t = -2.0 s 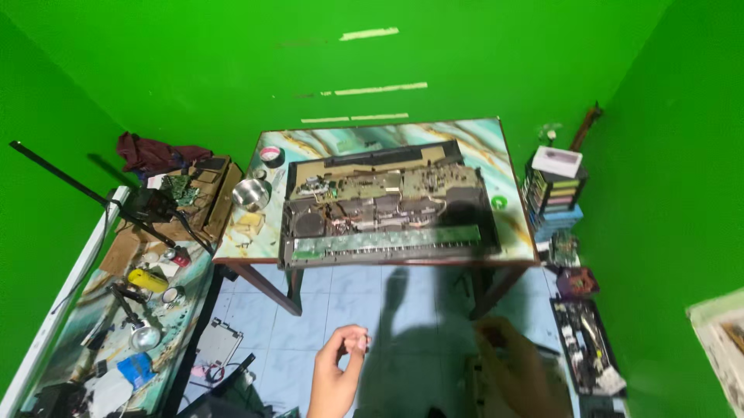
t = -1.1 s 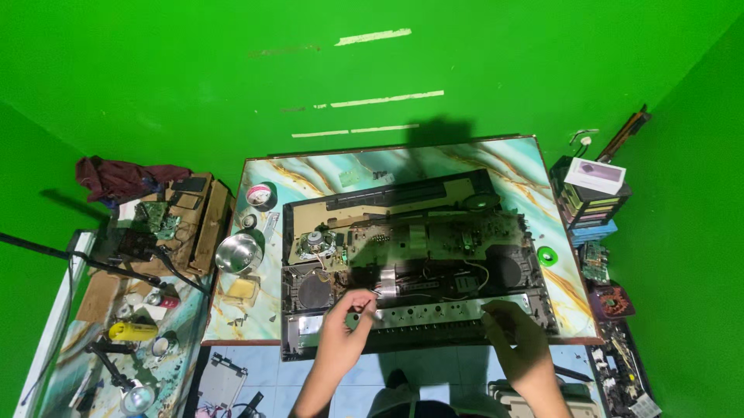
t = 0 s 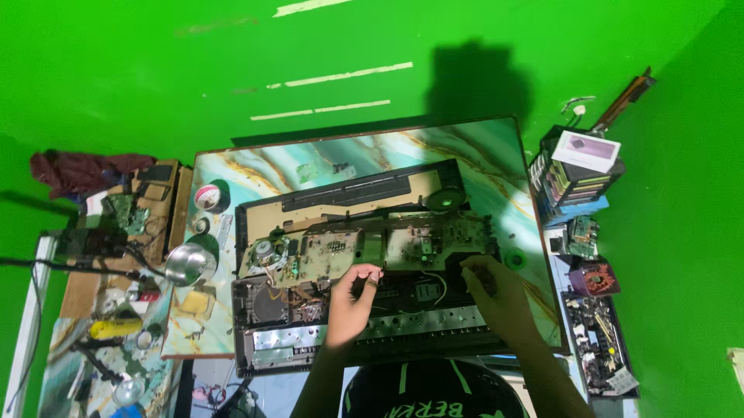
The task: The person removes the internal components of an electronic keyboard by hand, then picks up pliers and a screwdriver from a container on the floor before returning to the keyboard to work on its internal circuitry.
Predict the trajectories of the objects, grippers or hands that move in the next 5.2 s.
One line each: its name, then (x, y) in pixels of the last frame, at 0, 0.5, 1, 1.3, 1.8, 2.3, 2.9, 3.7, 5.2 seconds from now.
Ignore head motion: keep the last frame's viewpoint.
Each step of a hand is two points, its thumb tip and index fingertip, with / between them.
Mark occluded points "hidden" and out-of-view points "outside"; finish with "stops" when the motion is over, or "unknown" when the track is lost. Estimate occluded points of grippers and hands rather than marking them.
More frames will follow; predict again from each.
left hand: (375, 276)/(377, 271) (409, 273)/(410, 269) (389, 271)/(391, 268) (375, 261)/(357, 272) (359, 265)/(368, 265) (392, 266)/(387, 269) (432, 209)/(413, 214) (437, 203)/(420, 201) (219, 296)/(212, 284)
right hand: (466, 275)/(464, 267) (501, 290)/(498, 277) (448, 266)/(445, 264) (438, 259)/(436, 258) (438, 259)/(436, 260) (471, 248)/(471, 250) (458, 200)/(469, 202) (463, 196)/(468, 196) (308, 254)/(306, 241)

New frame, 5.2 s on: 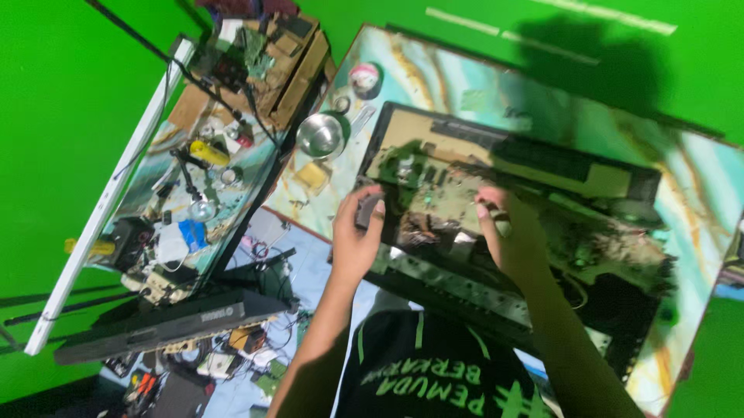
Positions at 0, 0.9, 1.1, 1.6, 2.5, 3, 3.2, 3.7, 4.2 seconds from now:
speaker with silver metal frame: (406, 166) (410, 172) (411, 174) (426, 172) (407, 168) (417, 170) (416, 173) (415, 175) (410, 178)
left hand: (379, 205)/(375, 189) (397, 188)/(399, 165) (398, 182)/(404, 161) (404, 183)/(411, 148) (394, 167)/(403, 157) (403, 170)/(405, 152) (405, 173)/(408, 155) (399, 186)/(399, 159) (422, 209)/(431, 186)
right hand: (481, 210)/(482, 193) (407, 183)/(414, 168) (402, 187)/(410, 171) (414, 179)/(452, 157) (412, 188)/(434, 162) (409, 184)/(438, 164) (408, 185)/(434, 166) (421, 197)/(443, 178) (496, 256)/(523, 237)

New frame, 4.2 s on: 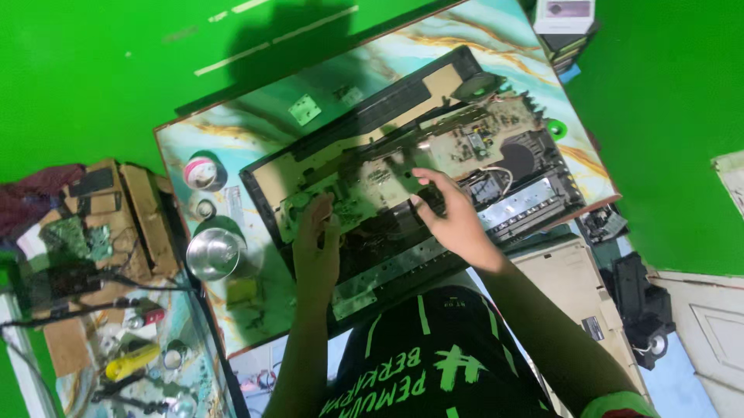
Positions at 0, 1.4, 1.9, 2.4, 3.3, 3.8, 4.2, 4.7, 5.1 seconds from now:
left hand: (335, 222)/(325, 200) (465, 217)/(460, 213) (575, 169)/(570, 143) (580, 150)/(575, 125) (546, 162)/(535, 140) (541, 147)/(538, 128) (546, 142)/(546, 126) (509, 122)/(532, 127) (499, 128)/(538, 128)
right hand: (416, 201)/(417, 170) (575, 204)/(566, 213) (634, 160)/(651, 145) (630, 150)/(644, 133) (552, 131)/(549, 131) (547, 133)/(549, 132) (543, 133)/(548, 133) (557, 136)/(569, 103) (555, 138)/(562, 110)

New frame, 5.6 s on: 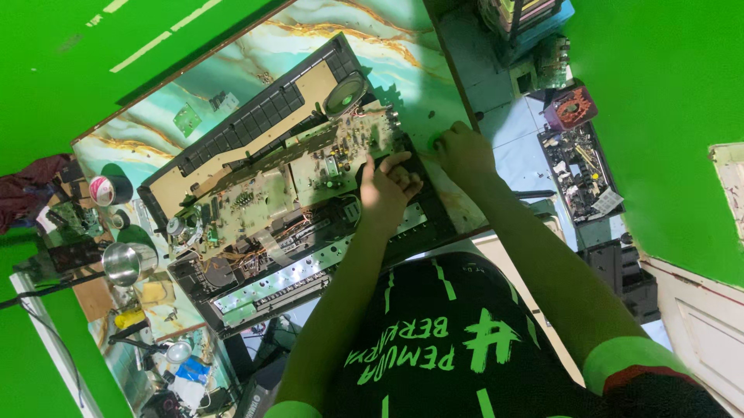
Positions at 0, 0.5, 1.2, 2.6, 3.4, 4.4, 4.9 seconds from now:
left hand: (364, 143)/(412, 143) (380, 148)/(417, 140) (399, 148)/(424, 141) (447, 181)/(432, 140) (444, 182)/(434, 144) (392, 141)/(417, 135) (339, 109)/(379, 89)
right hand: (431, 139)/(438, 138) (435, 142)/(436, 139) (433, 143)/(435, 139) (431, 146)/(431, 144) (436, 155)/(431, 147) (428, 148)/(431, 140) (386, 65)/(391, 62)

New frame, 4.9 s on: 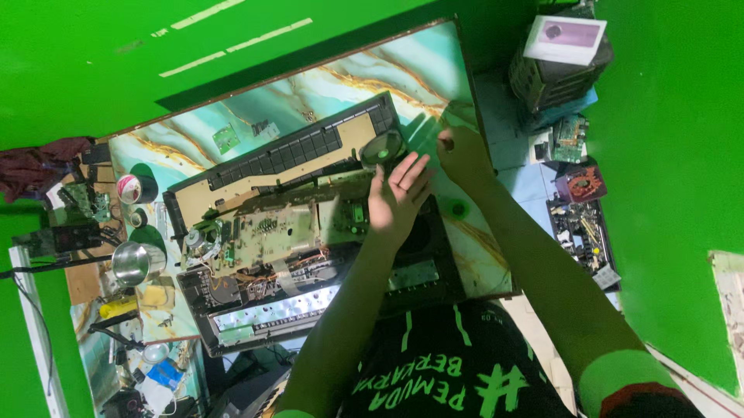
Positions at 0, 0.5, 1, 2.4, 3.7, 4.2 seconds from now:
left hand: (378, 163)/(418, 151) (369, 161)/(398, 144) (314, 151)/(371, 109) (317, 187)/(378, 155) (403, 186)/(410, 178) (410, 166)/(395, 149)
right hand: (429, 132)/(433, 130) (404, 79)/(408, 70) (386, 140)/(383, 134) (382, 231)/(381, 219) (423, 194)/(426, 187) (409, 98)/(413, 97)

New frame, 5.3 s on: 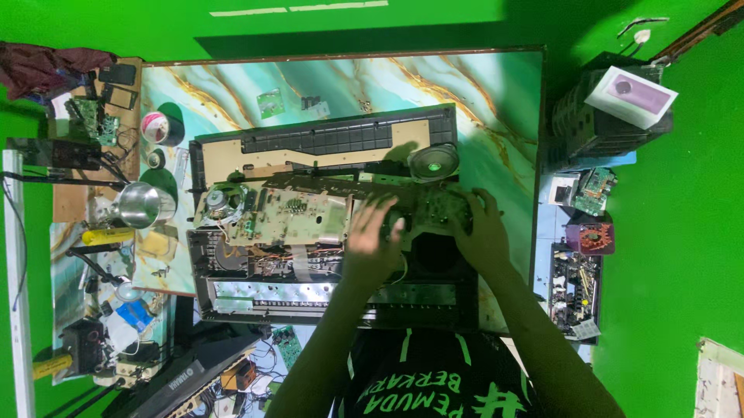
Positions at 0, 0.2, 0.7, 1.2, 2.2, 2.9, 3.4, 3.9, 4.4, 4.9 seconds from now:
left hand: (397, 220)/(391, 199) (356, 228)/(354, 203) (320, 186)/(316, 169) (345, 140)/(341, 125) (366, 121)/(364, 112) (366, 125)/(363, 127) (365, 129)/(361, 127) (341, 148)/(334, 150) (315, 238)/(315, 218) (313, 291)/(311, 299)
right hand: (451, 219)/(467, 193) (456, 220)/(469, 196) (467, 230)/(476, 207) (420, 168)/(428, 146) (382, 125)/(384, 120) (378, 125)/(399, 138) (375, 119)/(386, 129) (377, 139)/(378, 138) (371, 236)/(378, 213) (399, 301)/(400, 304)

